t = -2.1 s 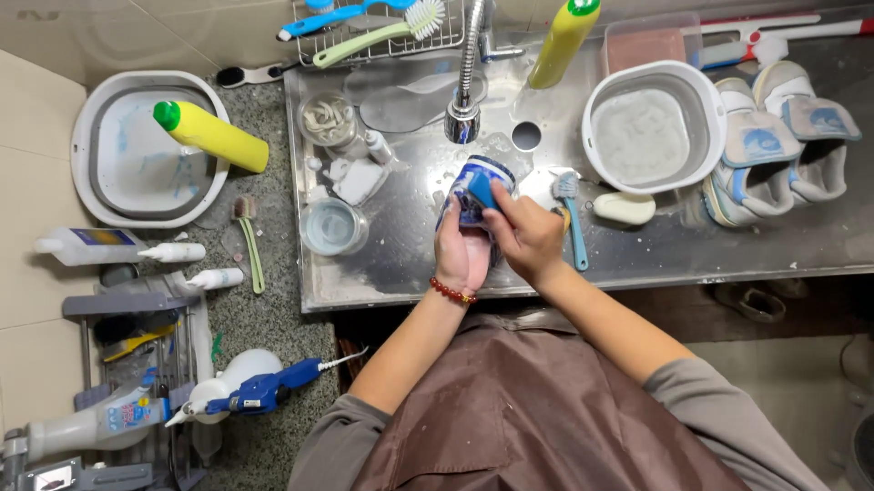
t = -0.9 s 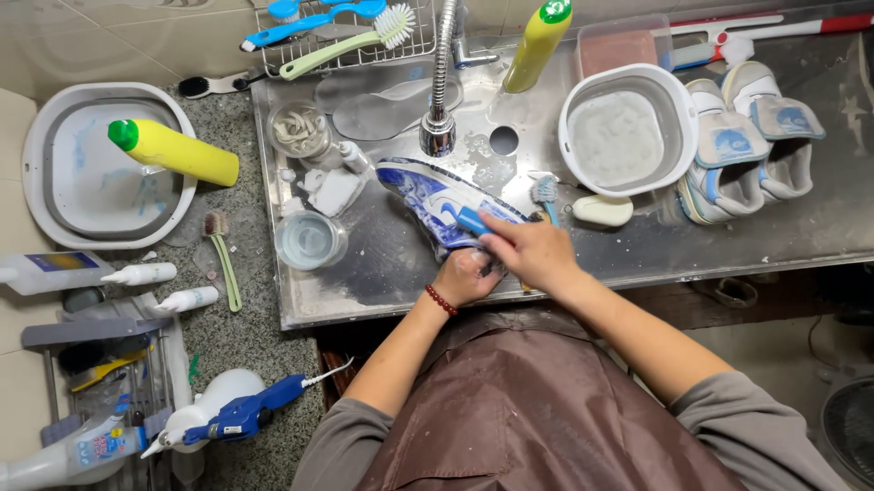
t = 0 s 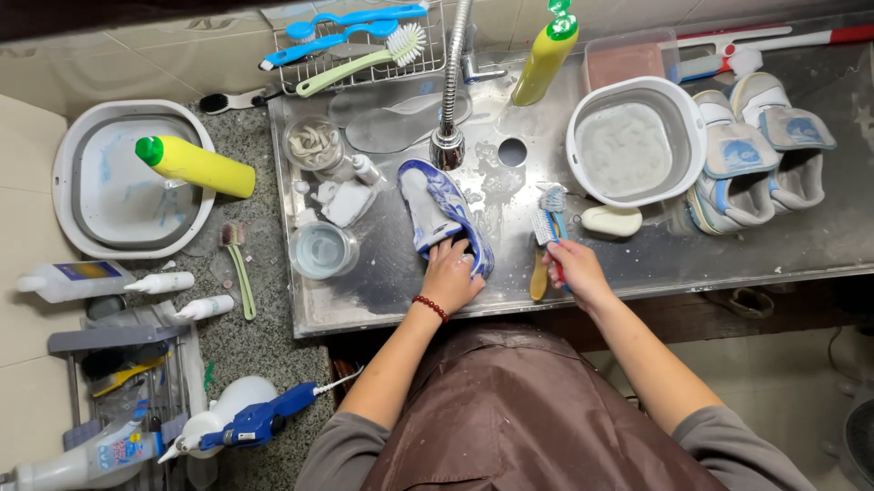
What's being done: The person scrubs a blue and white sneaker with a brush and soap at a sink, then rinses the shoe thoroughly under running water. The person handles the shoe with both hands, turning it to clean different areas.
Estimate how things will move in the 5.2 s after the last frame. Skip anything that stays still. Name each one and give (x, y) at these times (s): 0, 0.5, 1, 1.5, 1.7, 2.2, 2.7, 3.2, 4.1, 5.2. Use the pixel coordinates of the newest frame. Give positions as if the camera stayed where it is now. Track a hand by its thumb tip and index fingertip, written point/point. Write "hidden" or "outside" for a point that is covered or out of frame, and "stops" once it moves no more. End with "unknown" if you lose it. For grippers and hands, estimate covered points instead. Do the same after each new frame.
blue and white sneaker: (441, 214) (450, 217) (448, 216) (446, 212) (446, 212) (441, 219) (457, 244) (449, 244) (456, 245) (467, 238)
small red and blue brush: (549, 241) (475, 229) stops
light blue long-handled brush: (554, 205) (554, 205) (531, 245) (423, 257) (422, 259) (420, 264) (442, 278) (445, 272) (450, 261) (450, 256)
left hand: (478, 282)/(469, 267) (440, 230)/(437, 215) (440, 213)/(435, 204) (439, 213)/(438, 207) (450, 215)/(446, 215) (435, 211)/(421, 205) (430, 259)/(410, 212) (418, 270)/(417, 219) (431, 267)/(428, 224) (431, 269)/(436, 220)
right hand: (548, 246)/(543, 257) (545, 241)/(554, 223) (578, 283)/(575, 256) (470, 256)/(466, 246) (457, 238)/(457, 233) (477, 254)/(477, 246) (481, 251)/(484, 244) (473, 245)/(479, 241) (488, 238)/(497, 234) (522, 245)/(537, 241)

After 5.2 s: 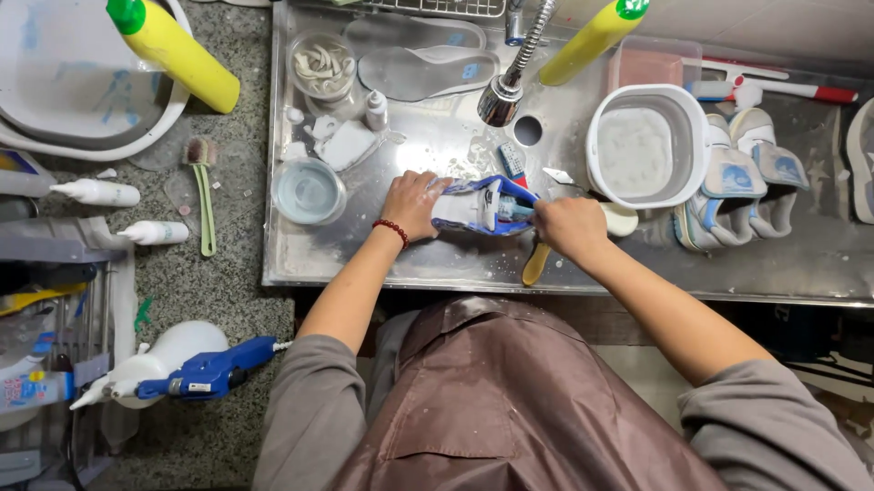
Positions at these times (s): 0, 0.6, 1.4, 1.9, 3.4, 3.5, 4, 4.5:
blue and white sneaker: (478, 206) (471, 220) (488, 219) (491, 223) (464, 223) (469, 219) (474, 223) (478, 215)
light blue long-handled brush: (516, 209) (516, 224) (527, 236) (542, 230) (491, 204) (507, 196) (525, 207) (490, 189)
left hand: (433, 231)/(450, 181) (424, 246)/(449, 190) (440, 210)/(464, 186) (444, 221)/(464, 195) (465, 217)/(470, 185) (465, 219)/(471, 189) (465, 203)/(467, 176) (466, 194)/(471, 163)
right hand: (535, 223)/(549, 223) (540, 235)/(546, 235) (527, 245)/(537, 247) (554, 244)/(567, 246) (522, 212)/(523, 212) (536, 204)/(535, 203) (541, 230)/(551, 228) (492, 206)/(491, 202)

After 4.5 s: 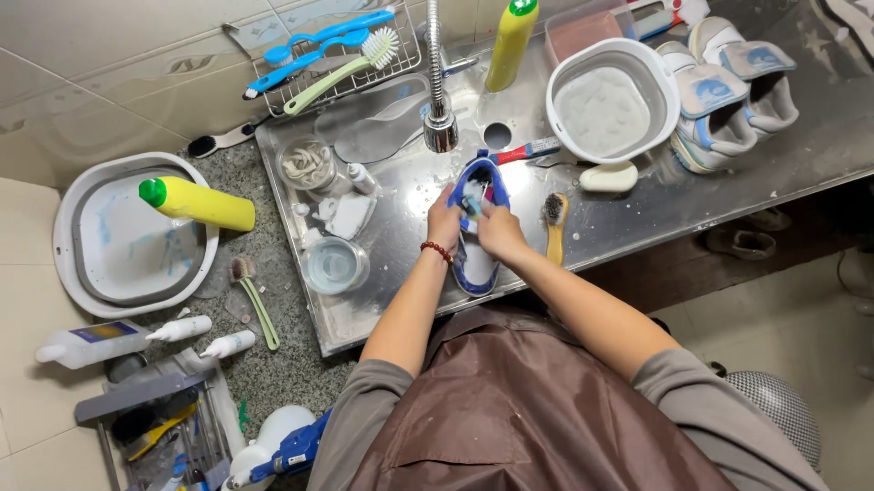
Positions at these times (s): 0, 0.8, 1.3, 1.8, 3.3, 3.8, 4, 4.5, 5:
blue and white sneaker: (477, 228) (482, 226) (484, 222) (483, 222) (478, 209) (459, 208) (465, 204) (448, 196) (450, 191)
light blue long-handled brush: (474, 202) (467, 194) (477, 221) (477, 209) (451, 207) (465, 231) (468, 246) (453, 218) hidden
left hand: (457, 214)/(452, 186) (468, 221)/(464, 188) (437, 194)/(460, 183) (445, 179)/(442, 171) (446, 185)/(446, 185) (442, 242)/(429, 233) (450, 224)/(435, 217) (446, 230)/(423, 209) (455, 233)/(431, 209)
right hand: (481, 216)/(481, 212) (475, 217)/(475, 206) (484, 230)/(475, 222) (503, 230)/(489, 216) (480, 224)/(466, 216) (480, 241)/(478, 241) (479, 256)/(472, 243) (459, 238)/(463, 226) (458, 211)/(461, 206)

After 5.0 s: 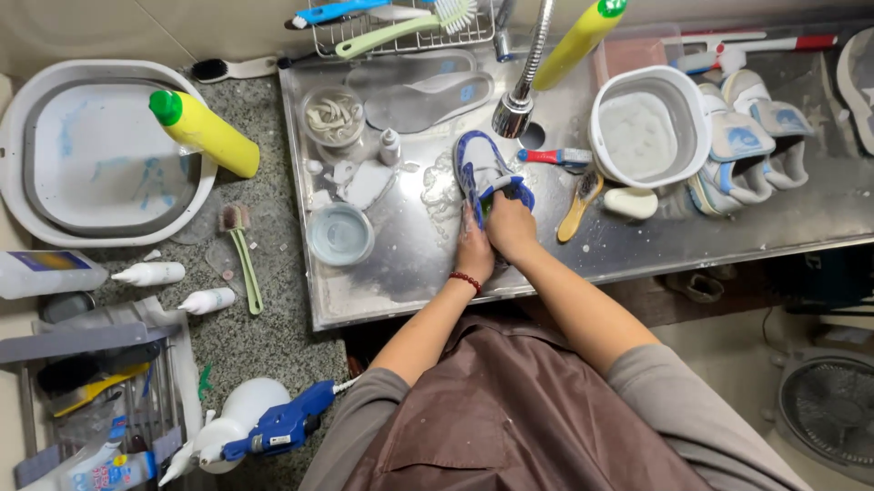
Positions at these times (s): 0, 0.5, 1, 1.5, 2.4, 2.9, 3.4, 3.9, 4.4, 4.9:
blue and white sneaker: (488, 184) (488, 181) (485, 183) (480, 187) (472, 209) (452, 198) (447, 199) (458, 179) (451, 173) (513, 176)
light blue long-handled brush: hidden hidden hidden hidden hidden hidden hidden (728, 178) (732, 130) (660, 64)
left hand: (484, 228)/(464, 199) (490, 198)/(498, 192) (487, 203)/(494, 192) (484, 195)/(486, 188) (424, 160)/(440, 147) (406, 161)/(413, 134) (399, 158)/(408, 131) (405, 148)/(399, 109) (404, 155)/(385, 112) (521, 193)/(525, 145)
right hand: (496, 206)/(497, 202) (490, 212)/(492, 218) (496, 211)/(497, 216) (497, 210)/(498, 216) (484, 222)/(473, 209) (466, 211)/(462, 193) (476, 223)/(473, 219) (525, 227)/(514, 217) (556, 197)/(546, 190) (517, 119)/(511, 98)

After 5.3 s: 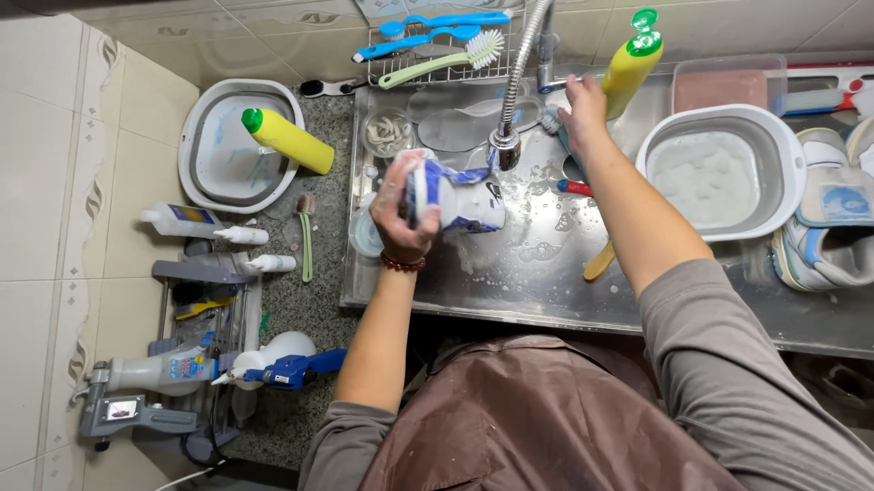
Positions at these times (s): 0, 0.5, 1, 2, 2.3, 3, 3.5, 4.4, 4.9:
blue and white sneaker: (455, 198) (465, 190) (475, 194) (525, 201) (533, 208) (540, 227) (531, 229) stops
left hand: (435, 205)/(418, 161) (409, 167)/(407, 140) (444, 194)/(433, 156) (496, 170)/(489, 158) (492, 162)/(499, 158) (512, 214)/(503, 168) (493, 187)/(507, 160) (492, 164)/(498, 149) (494, 159)/(498, 149)
right hand: (572, 76)/(584, 74) (517, 187)/(512, 177) (509, 173)/(499, 176) (561, 216)/(554, 196) (573, 227)/(561, 211) (583, 242)/(577, 223) (577, 245)/(566, 227) (570, 214)/(593, 203) (503, 207)/(516, 198)

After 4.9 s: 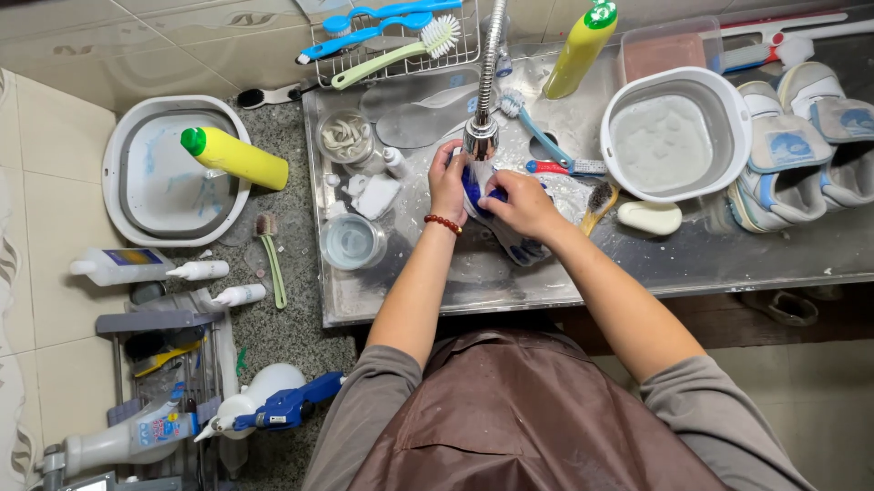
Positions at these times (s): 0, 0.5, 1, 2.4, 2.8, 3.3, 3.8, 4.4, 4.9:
blue and white sneaker: (508, 218) (491, 209) (474, 184) (467, 183) (472, 184) (479, 170) (464, 167) (465, 182) (482, 179)
left hand: (462, 153)/(464, 143) (430, 154)/(431, 152) (471, 197)/(446, 174) (452, 190)/(435, 182) (461, 191)/(434, 181) (462, 171)/(444, 170) (463, 189)/(431, 167) (446, 183)/(452, 183) (459, 165)/(474, 170)
right hand: (484, 200)/(494, 188) (477, 188)/(487, 189) (487, 162)/(481, 165) (506, 149)/(506, 130) (493, 183)/(500, 185) (494, 193)/(505, 187) (483, 192)/(483, 175) (494, 201)/(475, 191) (512, 188)/(490, 168)

